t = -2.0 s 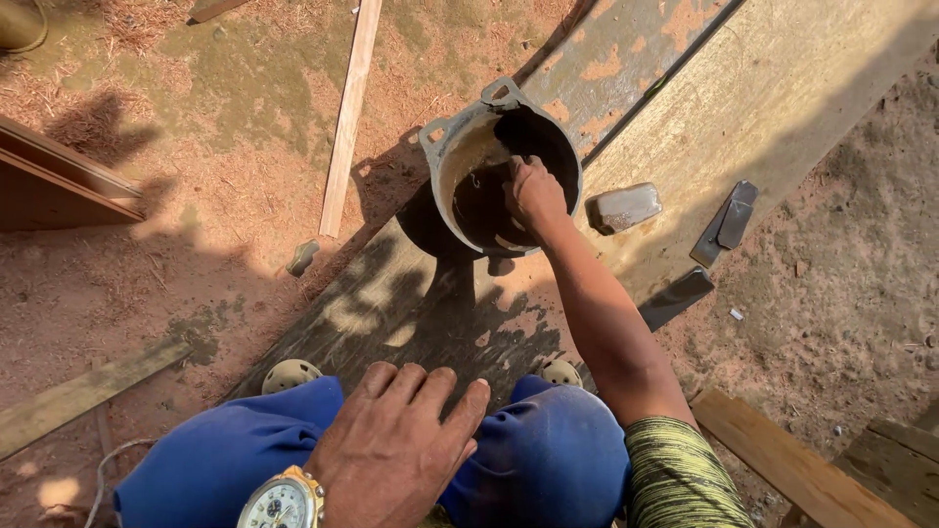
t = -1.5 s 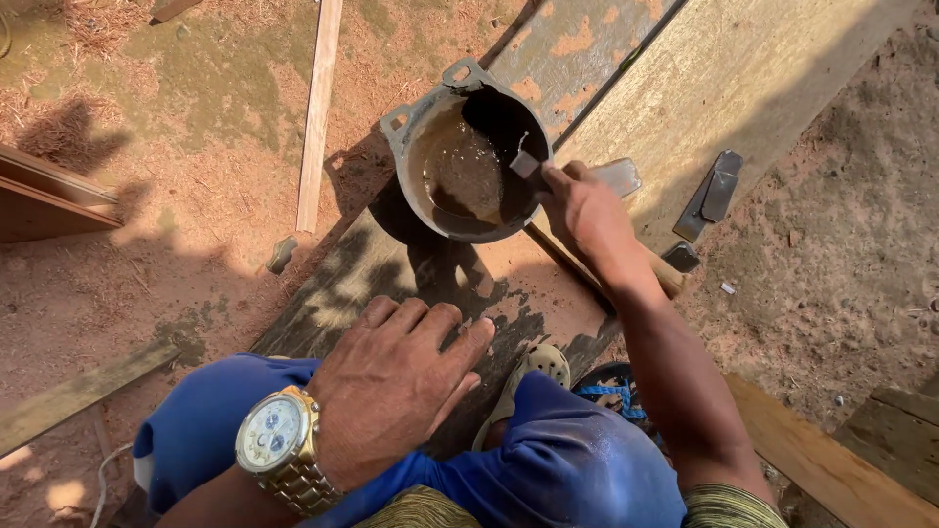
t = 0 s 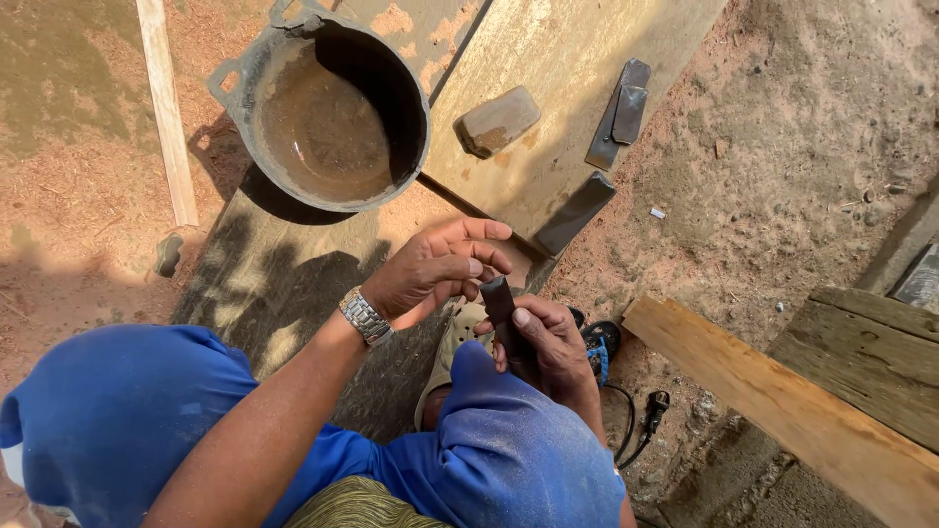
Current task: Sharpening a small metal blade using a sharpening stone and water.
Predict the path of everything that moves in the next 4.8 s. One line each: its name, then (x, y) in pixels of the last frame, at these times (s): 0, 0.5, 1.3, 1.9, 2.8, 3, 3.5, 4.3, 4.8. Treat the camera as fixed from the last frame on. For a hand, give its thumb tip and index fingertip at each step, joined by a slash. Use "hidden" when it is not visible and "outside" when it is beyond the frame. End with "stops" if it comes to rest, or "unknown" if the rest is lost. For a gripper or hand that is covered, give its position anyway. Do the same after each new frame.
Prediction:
chisel with wooden handle: (518, 346) (517, 351) (515, 352) (514, 353) (513, 356) (513, 355) (474, 241) (404, 173) (604, 267)
left hand: (478, 264)/(504, 232) (477, 284)/(511, 247) (477, 284)/(511, 248) (477, 283)/(511, 249) (489, 300)/(515, 265) (488, 296)/(514, 264) (312, 250)/(271, 164) (115, 391)/(64, 297) (291, 312)/(285, 236)
right hand: (523, 310)/(494, 311) (518, 315)/(489, 315) (515, 315)/(487, 313) (511, 317)/(490, 318) (526, 318)/(485, 320) (526, 317)/(486, 322) (425, 225)/(422, 189) (360, 157)/(357, 117) (583, 233)/(604, 208)

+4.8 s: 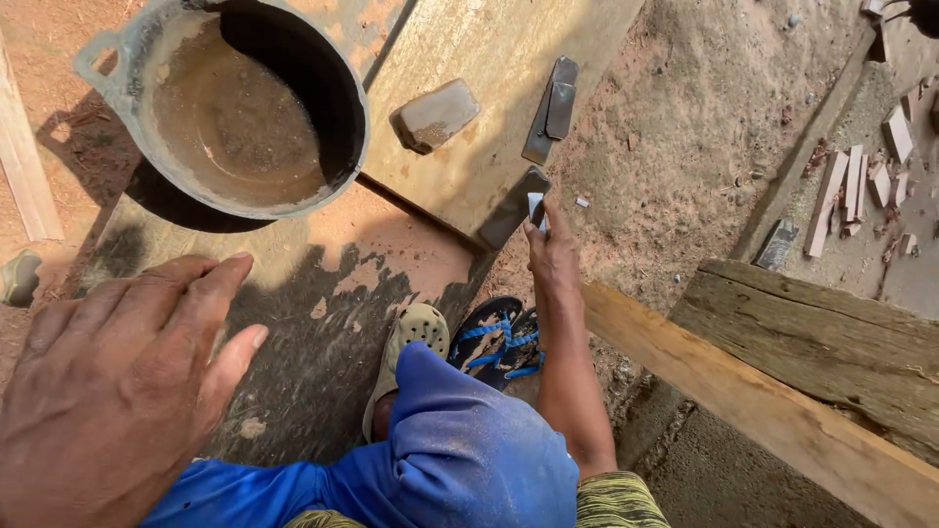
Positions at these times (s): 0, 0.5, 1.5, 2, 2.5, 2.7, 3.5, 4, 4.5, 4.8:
chisel with wooden handle: (547, 258) (538, 255) (537, 256) (543, 256) (532, 257) (549, 254) (528, 263) (547, 254) (527, 267) (522, 268)
left hand: (252, 351)/(235, 262) (258, 335)/(239, 260) (274, 336)/(261, 258) (271, 338)/(260, 262) (283, 336)/(272, 256) (275, 341)/(265, 265) (280, 335)/(274, 252) stops
right hand: (528, 226)/(544, 201) (521, 221)/(539, 196) (522, 218)/(536, 195) (529, 220)/(543, 198) (517, 218)/(533, 194) (539, 213)/(550, 194) (512, 222)/(529, 196) (540, 212)/(552, 192) (515, 225)/(529, 201) (510, 224)/(524, 201)

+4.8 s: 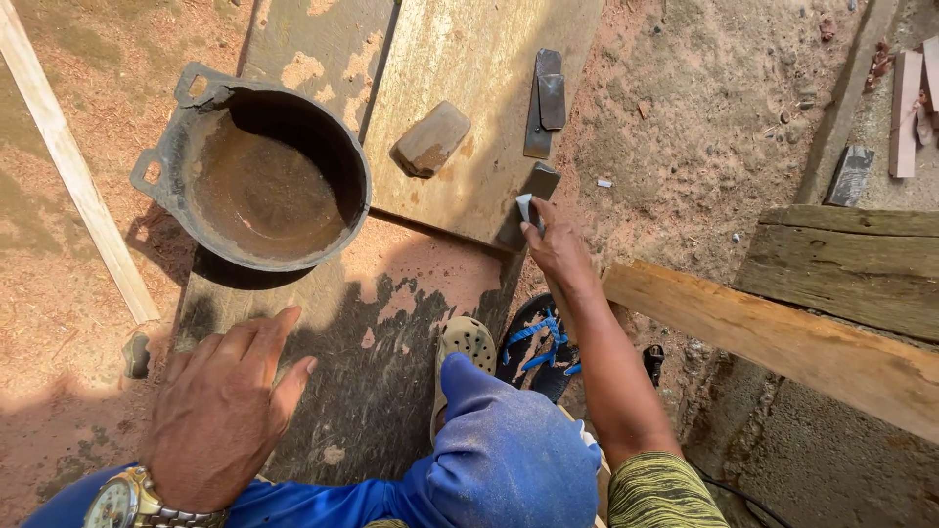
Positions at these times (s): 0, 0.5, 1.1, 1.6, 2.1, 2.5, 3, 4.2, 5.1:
chisel with wooden handle: (547, 264) (571, 245) (574, 249) (559, 255) (555, 253) (554, 253) (569, 238) (567, 250) (554, 263)
right hand: (525, 224)/(535, 198) (556, 207)/(564, 184) (559, 210)/(567, 185) (557, 217)/(559, 204) (543, 219)/(543, 209) (542, 222)/(542, 212) (558, 203)/(557, 197) (545, 215)/(555, 194) (530, 234)/(541, 208)

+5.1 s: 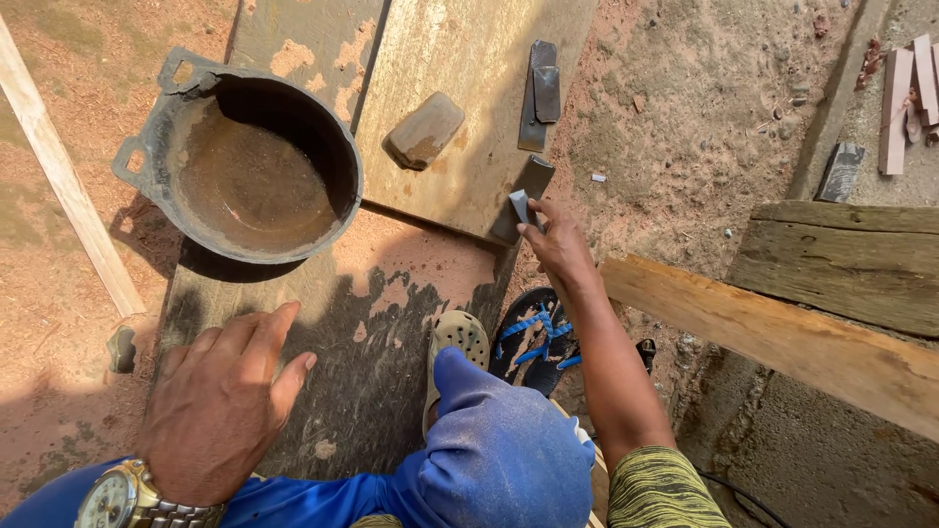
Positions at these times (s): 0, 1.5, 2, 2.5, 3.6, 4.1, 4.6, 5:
chisel with wooden handle: (544, 258) (550, 255) (551, 254) (541, 258) (558, 249) (595, 233) (551, 242) (560, 239)
right hand: (520, 228)/(532, 202) (530, 212)/(544, 197) (532, 211)/(544, 195) (519, 219)/(531, 199) (538, 210)/(545, 196) (588, 188)/(597, 173) (538, 212)/(541, 197) (542, 213)/(544, 199)

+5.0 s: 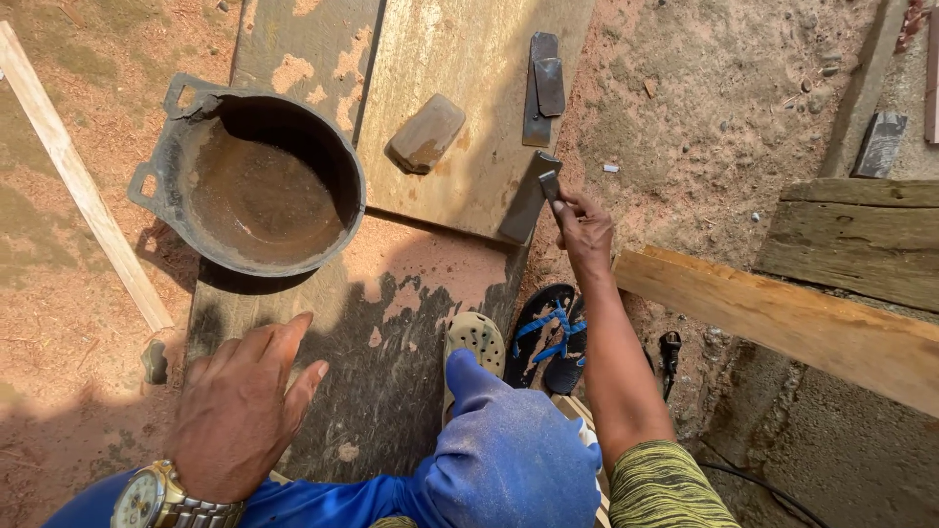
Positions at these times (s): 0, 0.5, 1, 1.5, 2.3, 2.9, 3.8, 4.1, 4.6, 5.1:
chisel with wooden handle: (572, 235) (565, 249) (430, 195) (331, 198) (439, 262) (487, 335) (568, 254) (581, 238) stops
left hand: (322, 374)/(306, 311) (324, 382)/(304, 316) (317, 394)/(289, 339) (264, 472)/(227, 403) (283, 396)/(246, 350) (416, 317)/(414, 270) (344, 295)/(344, 253) (357, 309)/(359, 270) (361, 317)/(364, 277) (359, 320)/(361, 281)
right hand: (552, 208)/(553, 194) (543, 216)/(545, 202) (383, 184)/(371, 138) (295, 174)/(304, 171) (385, 251)/(383, 207) (446, 343)/(449, 304) (543, 239)/(547, 208) (557, 207)/(564, 180) (546, 206)/(556, 177) (547, 203)/(558, 178)

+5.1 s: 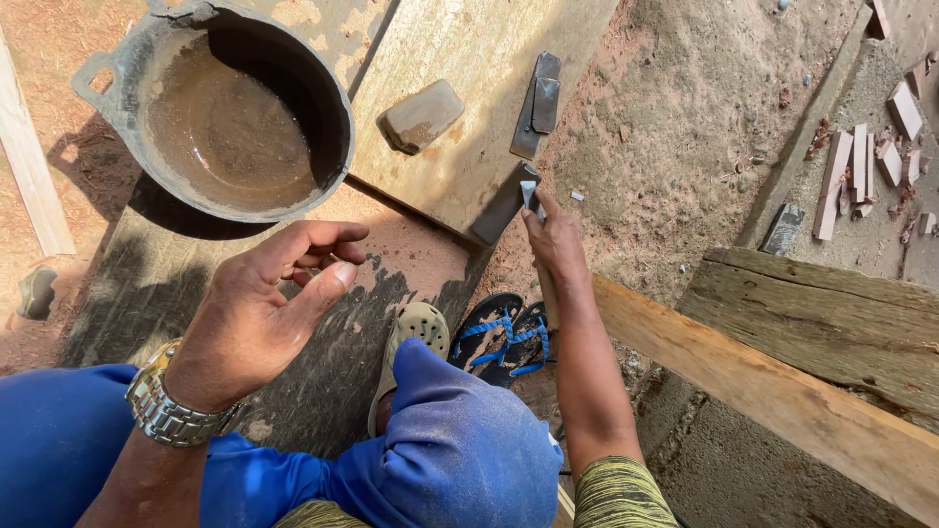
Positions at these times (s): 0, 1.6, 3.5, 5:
chisel with wooden handle: (541, 252) (508, 267) (520, 258) (520, 263)
right hand: (522, 212)/(536, 191) (503, 219)/(517, 199) (520, 212)/(534, 196) (511, 216)/(528, 196)

